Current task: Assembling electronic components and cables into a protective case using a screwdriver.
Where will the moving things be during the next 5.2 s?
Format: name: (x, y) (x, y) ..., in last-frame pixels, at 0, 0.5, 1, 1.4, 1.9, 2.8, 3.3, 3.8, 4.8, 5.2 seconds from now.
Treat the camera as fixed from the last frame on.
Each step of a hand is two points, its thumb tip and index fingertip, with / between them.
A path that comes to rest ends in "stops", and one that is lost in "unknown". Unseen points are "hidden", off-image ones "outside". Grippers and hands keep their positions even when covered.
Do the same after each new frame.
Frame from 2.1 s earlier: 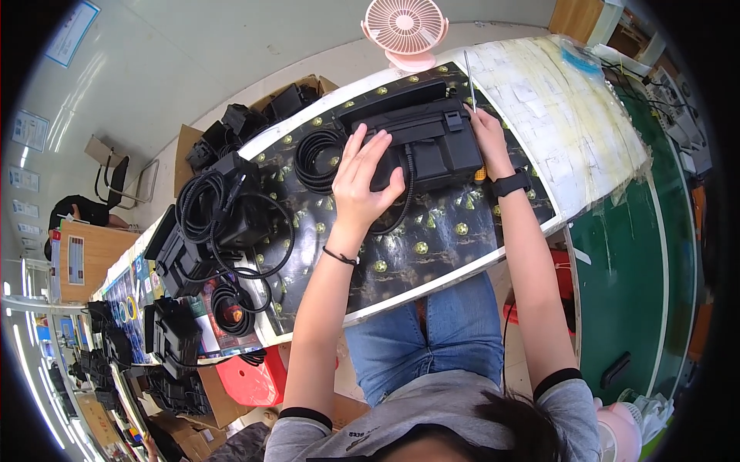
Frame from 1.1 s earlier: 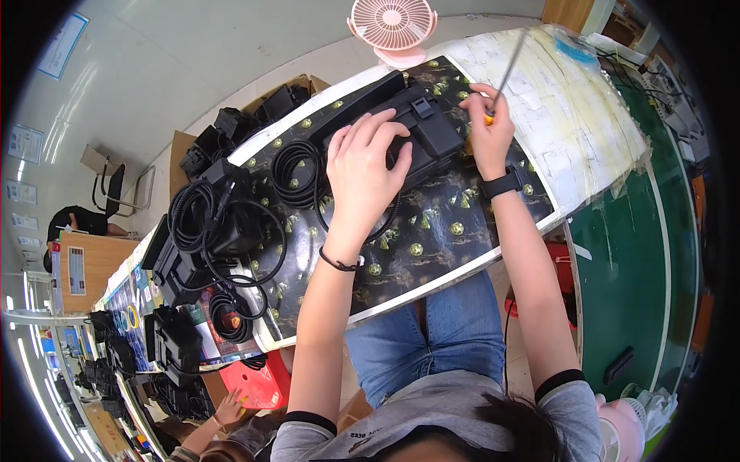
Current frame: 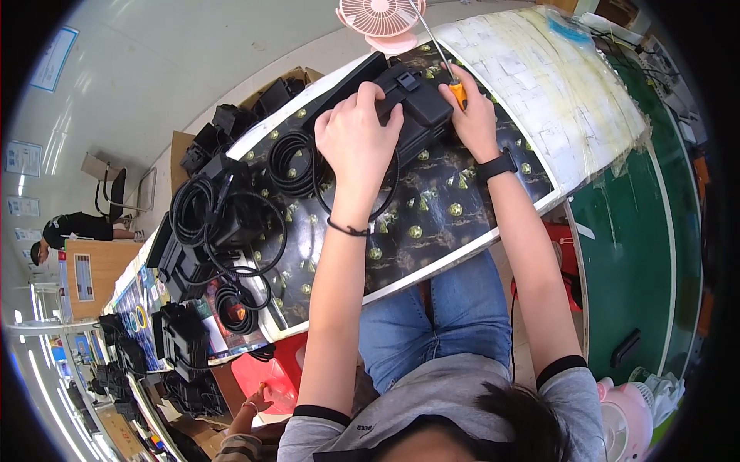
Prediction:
black protective case with coiled cable: (401, 111) (385, 113) (379, 115) (380, 115) (381, 115) (379, 115) (380, 119) (382, 117) (396, 124) (397, 121)
orange-handled screwdriver: (447, 68) (451, 179) (438, 182) (439, 180) (443, 180) (429, 189) (418, 191) (417, 194) (496, 48) (494, 60)
left hand: (394, 108)/(377, 102) (358, 112)/(358, 97) (360, 133)/(311, 109) (357, 133)/(314, 109) (358, 133)/(315, 109) (359, 136)/(312, 108) (365, 137)/(316, 110) (367, 135)/(319, 104) (355, 139)/(311, 104) (354, 134)/(313, 104)
right hand: (442, 86)/(449, 64) (473, 215)/(472, 181) (464, 220)/(454, 191) (466, 221)/(454, 191) (471, 221)/(454, 192) (452, 237)/(445, 201) (443, 239)/(429, 207) (434, 234)/(428, 204) (471, 60)/(476, 52) (472, 59)/(458, 69)

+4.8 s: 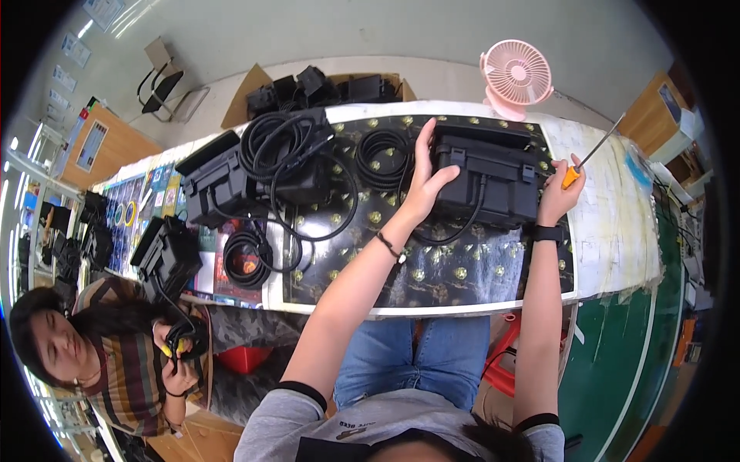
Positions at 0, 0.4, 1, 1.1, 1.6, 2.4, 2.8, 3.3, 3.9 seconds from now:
orange-handled screwdriver: (585, 161) (579, 169) (570, 165) (570, 163) (568, 164) (571, 164) (591, 186) (570, 167) (574, 166)
left hand: (456, 171)/(431, 119) (456, 166)/(431, 120) (432, 149)/(430, 127) stops
right hand: (562, 159)/(568, 154) (564, 159)/(547, 159) (550, 158)/(540, 160) (546, 157)/(537, 161) (546, 155)/(537, 159) (544, 159)/(541, 161) (572, 164)/(560, 164) (553, 161)/(545, 161) (556, 161)/(551, 157)

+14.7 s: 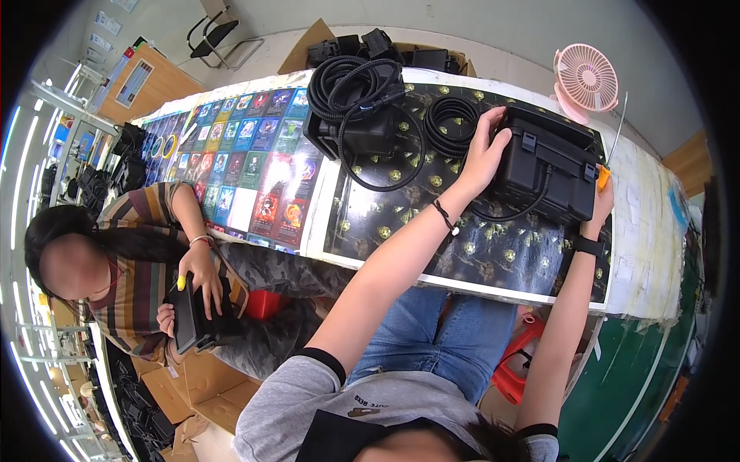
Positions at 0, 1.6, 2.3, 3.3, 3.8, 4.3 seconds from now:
orange-handled screwdriver: (610, 154) (626, 169) (625, 172) (627, 175) stops

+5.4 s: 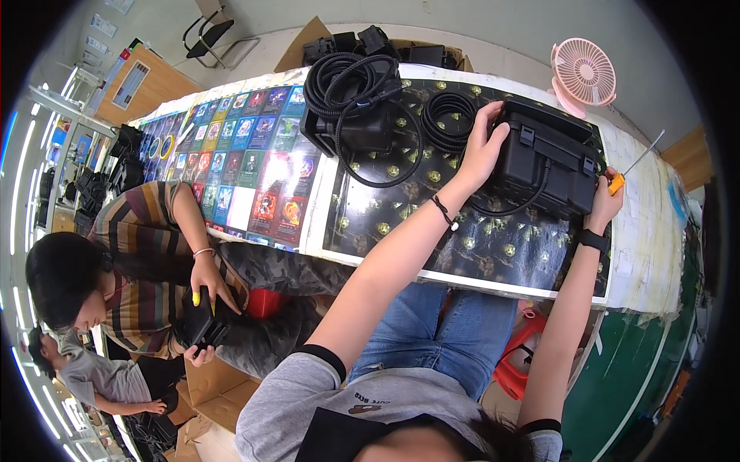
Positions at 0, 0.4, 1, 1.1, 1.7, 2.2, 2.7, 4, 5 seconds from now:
black protective case with coiled cable: (547, 159) (547, 159) (547, 160) (546, 160) (546, 159) (546, 160) (546, 159) (547, 160) (526, 151)
orange-handled screwdriver: (629, 170) (629, 170) (627, 168) (628, 168) (628, 169) (627, 169) (624, 164) (616, 157) (595, 153)
left hand: (505, 126)/(500, 104) (505, 126)/(500, 104) (505, 126)/(499, 104) (505, 126)/(500, 104) (505, 127)/(500, 104) (504, 126)/(500, 104) (504, 126)/(500, 103) (505, 127)/(500, 104) (479, 115)/(476, 98)
right hand: (601, 175)/(606, 168) (601, 175)/(606, 168) (600, 175)/(605, 167) (600, 175)/(605, 167) (601, 175)/(605, 167) (600, 175)/(605, 169) (598, 173)/(603, 168) (594, 172)/(598, 165) (583, 165)/(586, 161)

